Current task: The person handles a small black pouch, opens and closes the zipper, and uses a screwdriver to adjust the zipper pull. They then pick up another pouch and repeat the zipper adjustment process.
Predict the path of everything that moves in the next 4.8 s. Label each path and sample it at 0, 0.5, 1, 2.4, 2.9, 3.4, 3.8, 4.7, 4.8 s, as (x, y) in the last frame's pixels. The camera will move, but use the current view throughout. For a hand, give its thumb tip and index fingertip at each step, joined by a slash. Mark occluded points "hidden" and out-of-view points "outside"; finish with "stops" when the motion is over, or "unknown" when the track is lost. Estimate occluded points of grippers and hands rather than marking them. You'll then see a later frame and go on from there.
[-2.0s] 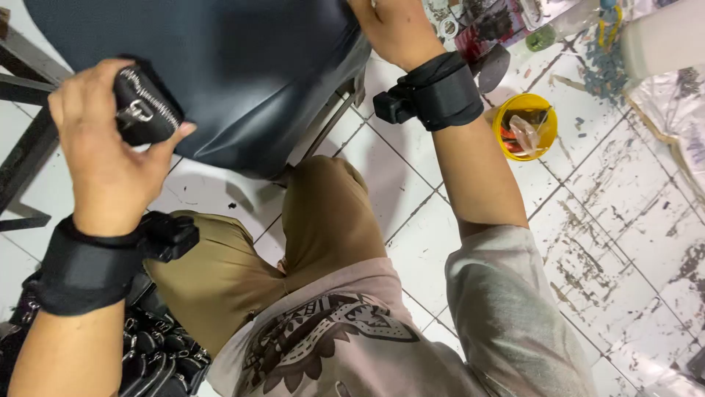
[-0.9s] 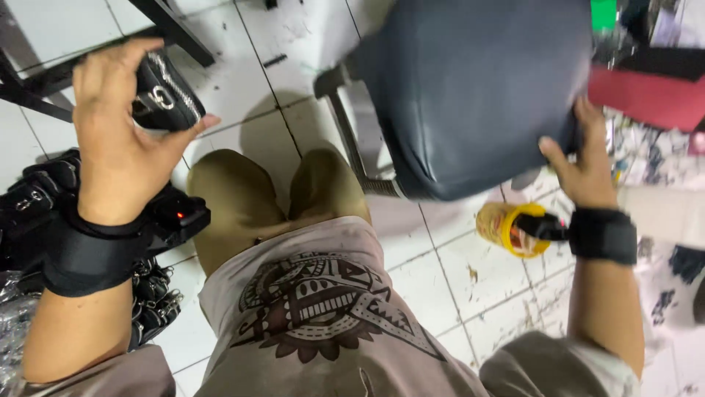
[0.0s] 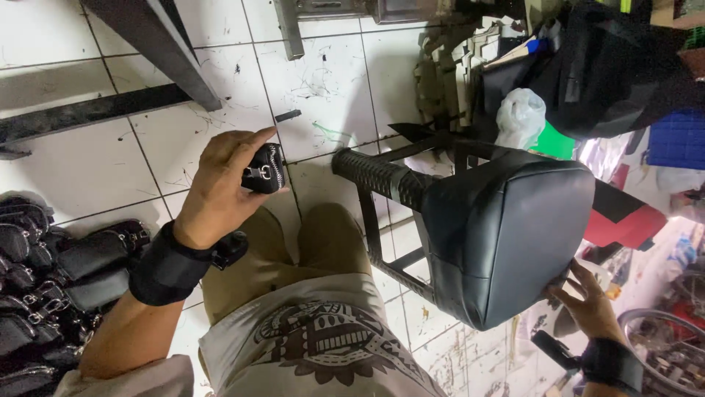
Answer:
small black zipper pouch with metal clasp: (264, 169) (278, 146) (268, 133) (338, 116) (310, 162) (303, 201) (305, 213) (287, 202) (282, 198)
stool with dark padded seat: (523, 237) (554, 169) stops
left hand: (285, 190)/(273, 132) (300, 172)/(286, 117) (287, 143)/(263, 105) (346, 142)/(350, 92) (322, 206)/(341, 133) (318, 238)/(326, 166) (320, 246)/(321, 179) (310, 227)/(306, 169) (306, 224)/(303, 167)
right hand: (554, 291)/(570, 261) (530, 105)/(535, 67) (399, 53)/(386, 43) (349, 104)/(347, 93) (341, 153)/(334, 148) (326, 187)/(321, 188) (321, 193)/(318, 192) (304, 178)/(301, 182) (299, 175)/(297, 180)

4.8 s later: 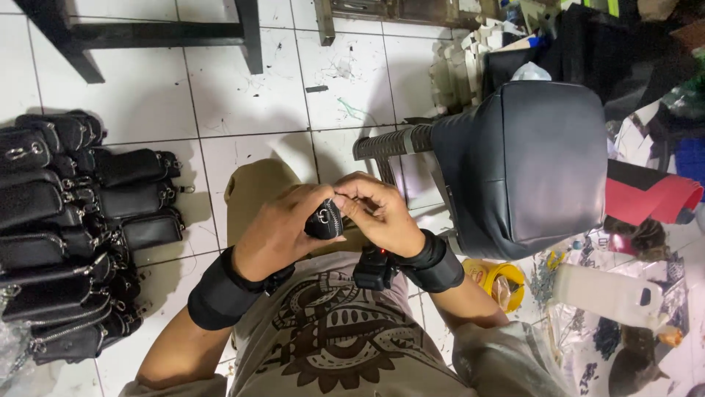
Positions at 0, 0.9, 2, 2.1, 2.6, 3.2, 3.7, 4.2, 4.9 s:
small black zipper pouch with metal clasp: (324, 219) (302, 187) (315, 174) (311, 168) (315, 136) (344, 125) (351, 127) (353, 125) (360, 134)
left hand: (344, 236)/(336, 193) (313, 227)/(314, 157) (307, 158)/(328, 144) (299, 162)/(318, 148) (301, 127)/(316, 106) (327, 115)/(349, 82) (337, 116)/(364, 84) (331, 121)/(361, 85) (334, 137)/(355, 97)
right hand: (335, 200)/(333, 204) (286, 217)/(307, 143) (303, 202)/(302, 145) (306, 196)/(299, 142) (291, 144)/(304, 97) (344, 149)/(332, 88) (329, 129)/(341, 89) (329, 128)/(347, 88) (357, 160)/(351, 99)

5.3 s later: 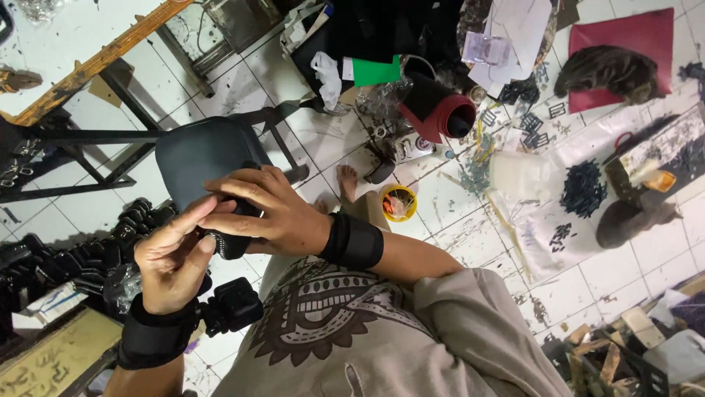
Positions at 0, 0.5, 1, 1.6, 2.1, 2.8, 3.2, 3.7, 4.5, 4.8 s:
small black zipper pouch with metal clasp: (231, 229) (229, 251) (260, 260) (266, 265) (266, 270) (264, 274) (275, 255) (293, 215) (303, 218) (307, 207)
left hand: (218, 241)/(215, 203) (222, 260)/(214, 228) (257, 275)/(239, 242) (258, 294)/(232, 266) (259, 299)/(230, 275) (257, 293)/(224, 270) (309, 257)/(247, 246) (313, 204)/(287, 201) (299, 218)/(306, 211) (314, 200)/(318, 201)
right hand: (226, 254)/(199, 221) (227, 269)/(197, 246) (264, 280)/(226, 269) (285, 285)/(241, 281) (270, 279)/(239, 289) (281, 295)/(233, 292) (315, 261)/(253, 248) (293, 101)/(281, 96) (257, 55)/(255, 34) (248, 38)/(258, 29)

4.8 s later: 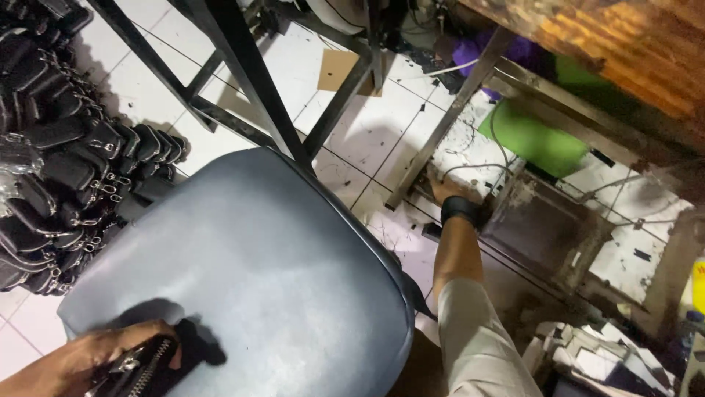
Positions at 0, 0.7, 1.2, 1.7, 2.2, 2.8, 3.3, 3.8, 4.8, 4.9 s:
small black zipper pouch with metal clasp: (138, 366) (135, 350) (153, 345) (148, 334) (202, 285) (55, 240) outside hidden hidden hidden
red-handled screwdriver: hidden hidden hidden hidden (385, 192) (382, 235) hidden hidden hidden hidden
left hand: (133, 393)/(176, 369) outside/(188, 362) (177, 384)/(190, 335) (174, 372)/(190, 300) (224, 307)/(236, 271) (83, 283)/(106, 209) outside unknown
right hand: (426, 170)/(442, 177) (430, 194)/(430, 185) (423, 202)/(427, 184) (415, 198)/(412, 193) (385, 200)/(384, 188) (364, 246)/(376, 227) unknown

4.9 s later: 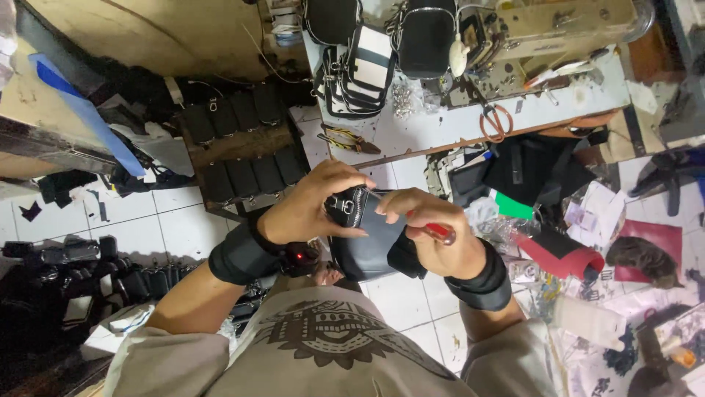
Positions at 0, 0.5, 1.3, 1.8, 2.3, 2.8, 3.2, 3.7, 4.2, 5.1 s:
small black zipper pouch with metal clasp: (347, 206) (327, 196) (328, 194) (339, 192) (344, 195) (345, 184) (326, 181) (299, 190) (272, 174) (244, 44)
red-handled screwdriver: (421, 223) (492, 251) (463, 217) (447, 221) (430, 215) (530, 170) (492, 170) (470, 145) (408, 188) hidden
left hand: (367, 236)/(373, 182) (350, 226)/(348, 173) (351, 226)/(352, 169) (362, 221)/(366, 166) (365, 229)/(374, 170) (365, 217)/(367, 168) (345, 180)/(347, 150) (317, 178)/(323, 166) (241, 151)/(259, 147) (192, 4)/(198, 32)
right hand: (413, 234)/(413, 233) (477, 255)/(519, 267) (474, 242)/(467, 225) (443, 240)/(436, 226) (428, 231)/(422, 218) (519, 174)/(513, 161) (484, 169)/(483, 169) (455, 160)/(453, 159) (412, 201)/(407, 204) (384, 125)/(332, 150)

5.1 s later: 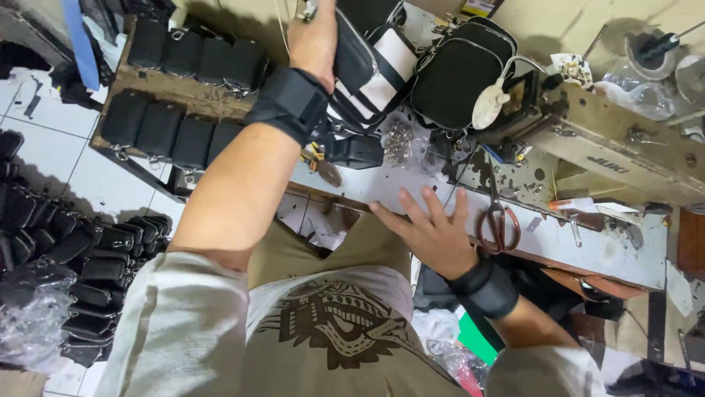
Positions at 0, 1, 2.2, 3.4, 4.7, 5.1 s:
small black zipper pouch with metal clasp: (350, 53) (347, 51) (373, 137) (389, 186) (345, 166) (318, 149)
left hand: outside/(313, 16) outside/(301, 11) (393, 173)/(396, 108) (403, 227)/(402, 154) (319, 167)/(320, 146) (324, 132)/(317, 129)
right hand: (439, 212)/(373, 205) (398, 174)/(399, 146) (412, 175)/(423, 145) (402, 184)/(401, 160) (380, 169)/(381, 160) (339, 185)/(337, 177)

